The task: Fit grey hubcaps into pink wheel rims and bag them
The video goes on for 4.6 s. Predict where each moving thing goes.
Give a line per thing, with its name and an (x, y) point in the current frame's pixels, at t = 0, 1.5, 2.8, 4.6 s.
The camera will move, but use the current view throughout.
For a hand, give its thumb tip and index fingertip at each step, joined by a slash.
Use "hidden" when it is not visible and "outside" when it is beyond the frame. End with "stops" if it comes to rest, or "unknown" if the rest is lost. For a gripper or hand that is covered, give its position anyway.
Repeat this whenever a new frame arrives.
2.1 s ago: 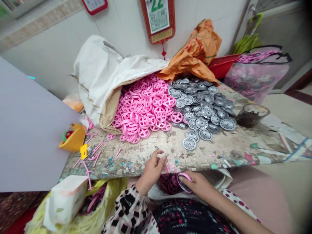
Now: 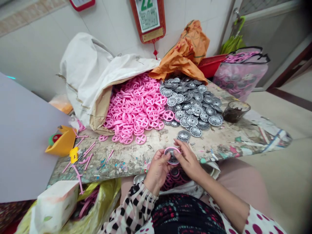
left hand: (171, 154)/(167, 153) (150, 127)/(146, 120) (149, 151)/(150, 138) (138, 154)/(132, 144)
right hand: (174, 152)/(173, 141) (181, 184)/(179, 182) (182, 184)/(179, 184) (185, 135)/(182, 132)

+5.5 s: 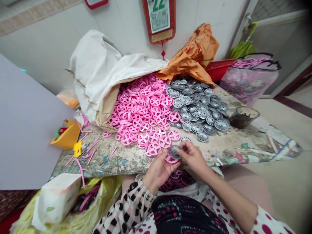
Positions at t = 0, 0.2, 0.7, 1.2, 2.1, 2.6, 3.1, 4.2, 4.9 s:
pink wheel rim: (171, 158) (174, 158) (175, 162) (186, 179) (185, 178) hidden hidden hidden hidden
grey hubcap: (175, 152) (175, 159) (174, 164) (186, 181) (185, 178) hidden hidden hidden hidden
pink wheel rim: (153, 150) (153, 150) (153, 150) (153, 150) (154, 149) (152, 148) (174, 153) (178, 163) (177, 167)
grey hubcap: (186, 142) (186, 142) (186, 142) (186, 142) (186, 142) (187, 142) (186, 139) (178, 165) (177, 171)
left hand: (169, 150)/(169, 150) (173, 155)/(173, 155) (173, 155)/(173, 157) (190, 181)/(187, 173) (158, 154)/(158, 147) (154, 152)/(155, 146) (170, 152)/(168, 153) (177, 158)/(176, 159) (175, 164)/(176, 165)
right hand: (177, 149)/(181, 150) (176, 158)/(178, 156) (174, 160)/(174, 168) (187, 177)/(181, 179) (190, 178)/(189, 176) (187, 147)/(186, 140) (188, 140)/(185, 133) (178, 159)/(173, 162) (178, 165)/(177, 163)

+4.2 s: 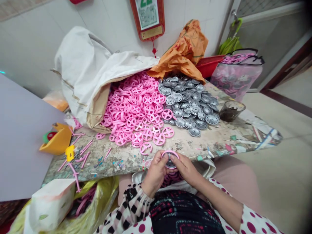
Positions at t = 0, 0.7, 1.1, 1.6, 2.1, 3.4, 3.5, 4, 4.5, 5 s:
pink wheel rim: (170, 159) (170, 163) (174, 174) hidden hidden hidden hidden hidden hidden hidden
grey hubcap: (170, 161) (170, 167) (174, 174) hidden hidden hidden hidden hidden hidden hidden
pink wheel rim: (159, 138) (159, 138) (159, 139) (159, 141) (161, 143) (162, 144) (162, 144) (170, 153) (172, 158) (175, 168)
grey hubcap: (195, 132) (195, 132) (195, 132) (195, 132) (195, 132) outside (292, 158) (171, 153) (171, 160) (174, 171)
left hand: (169, 154)/(169, 156) (169, 160)/(170, 161) (160, 148)/(161, 141) (162, 148)/(164, 143) (162, 149)/(165, 142) (164, 149)/(166, 143) (163, 149)/(165, 143) (167, 149)/(168, 149) (169, 154)/(168, 155) (177, 173)/(172, 166)
right hand: (171, 155)/(167, 159) (171, 161)/(171, 159) (177, 175)/(173, 170) unknown

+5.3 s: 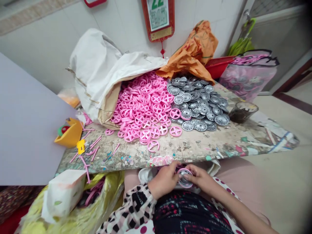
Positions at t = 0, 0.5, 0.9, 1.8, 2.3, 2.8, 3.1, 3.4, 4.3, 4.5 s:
broken pink wheel rim: (154, 146) (155, 145) (115, 144) (89, 148) (88, 145) (85, 148) stops
pink wheel rim: (109, 132) (109, 132) (109, 132) (109, 132) (109, 132) (109, 132) (111, 137) (121, 144) (170, 145) (173, 144)
pink wheel rim: (175, 131) (175, 131) (175, 131) (175, 131) (175, 131) (175, 131) (175, 131) (174, 131) (179, 138) (179, 140)
left hand: (179, 175)/(182, 166) (154, 152)/(156, 152) (118, 150)/(118, 150) (109, 148)/(108, 150) (105, 142)/(103, 140) (108, 137)/(108, 135) (112, 140)/(111, 141) (121, 145)/(120, 147) (165, 144)/(165, 144) (167, 144)/(167, 145)
right hand: (184, 174)/(184, 174) (186, 180)/(182, 174) (187, 183)/(183, 179) (188, 185)/(185, 184) unknown

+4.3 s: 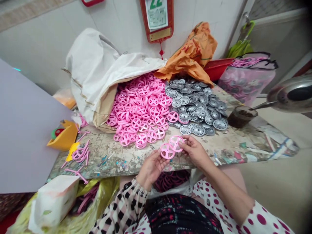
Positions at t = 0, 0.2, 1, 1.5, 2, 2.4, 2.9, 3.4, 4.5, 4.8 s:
pink wheel rim: (167, 151) (170, 151) (164, 150) (168, 153) (170, 154) (169, 184) hidden hidden hidden hidden
grey hubcap: (185, 130) (185, 130) (185, 130) (169, 154) (170, 156) (169, 186) hidden hidden hidden hidden
pink wheel rim: (184, 120) (184, 120) (184, 120) (184, 120) (184, 120) (184, 120) (181, 129) (178, 128) (172, 132) (169, 146)
grey hubcap: (184, 117) (184, 117) (184, 117) (184, 117) (184, 117) (184, 117) (181, 127) (179, 127) (185, 132) (169, 148)
left hand: (162, 150)/(162, 150) (164, 150)/(163, 151) (158, 150)/(159, 150) (167, 151)/(167, 150) (169, 153)/(166, 153) (168, 183)/(170, 183) (165, 187)/(169, 179) (176, 181)/(178, 175) (173, 132)/(167, 133) (171, 145)/(169, 143)
right hand: (179, 142)/(180, 139) (179, 143)/(180, 139) (184, 133)/(183, 130) (172, 149)/(169, 144) (170, 152)/(169, 155) (186, 124)/(184, 121) (181, 132)/(182, 126) (182, 131)/(183, 124) (188, 133)/(189, 131) (175, 147)/(171, 140)

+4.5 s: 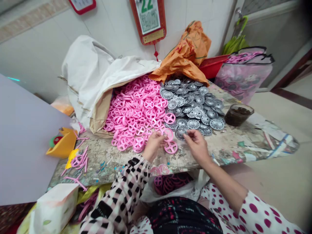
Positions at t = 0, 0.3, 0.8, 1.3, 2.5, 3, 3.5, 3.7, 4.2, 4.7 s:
pink wheel rim: (167, 135) (163, 151) (164, 162) hidden hidden hidden hidden hidden hidden hidden
grey hubcap: (181, 134) (163, 152) (163, 166) hidden hidden hidden hidden hidden hidden hidden
pink wheel rim: (138, 143) (138, 143) (138, 143) (137, 144) (164, 153) (168, 159) hidden hidden hidden hidden
grey hubcap: hidden (181, 131) (181, 131) (181, 131) (164, 156) (167, 161) hidden hidden hidden hidden
grey hubcap: hidden hidden hidden (195, 134) (195, 134) (195, 134) (195, 134) (195, 134) (195, 133) (179, 149)
left hand: (168, 135)/(163, 136) (166, 149)/(165, 147) (166, 161)/(165, 158) (140, 148)/(140, 145) (163, 153)/(161, 150) (166, 157)/(164, 155) (163, 154)/(164, 151) (168, 154)/(170, 150) (171, 154)/(168, 146) (174, 152)/(172, 150)
right hand: (184, 136)/(184, 133) (170, 151)/(166, 144) (168, 161)/(167, 159) (172, 171)/(168, 169) (166, 152)/(169, 146) (169, 157)/(168, 154) (177, 178)/(173, 177) (191, 150)/(188, 149) (195, 135)/(198, 128) (184, 147)/(186, 143)

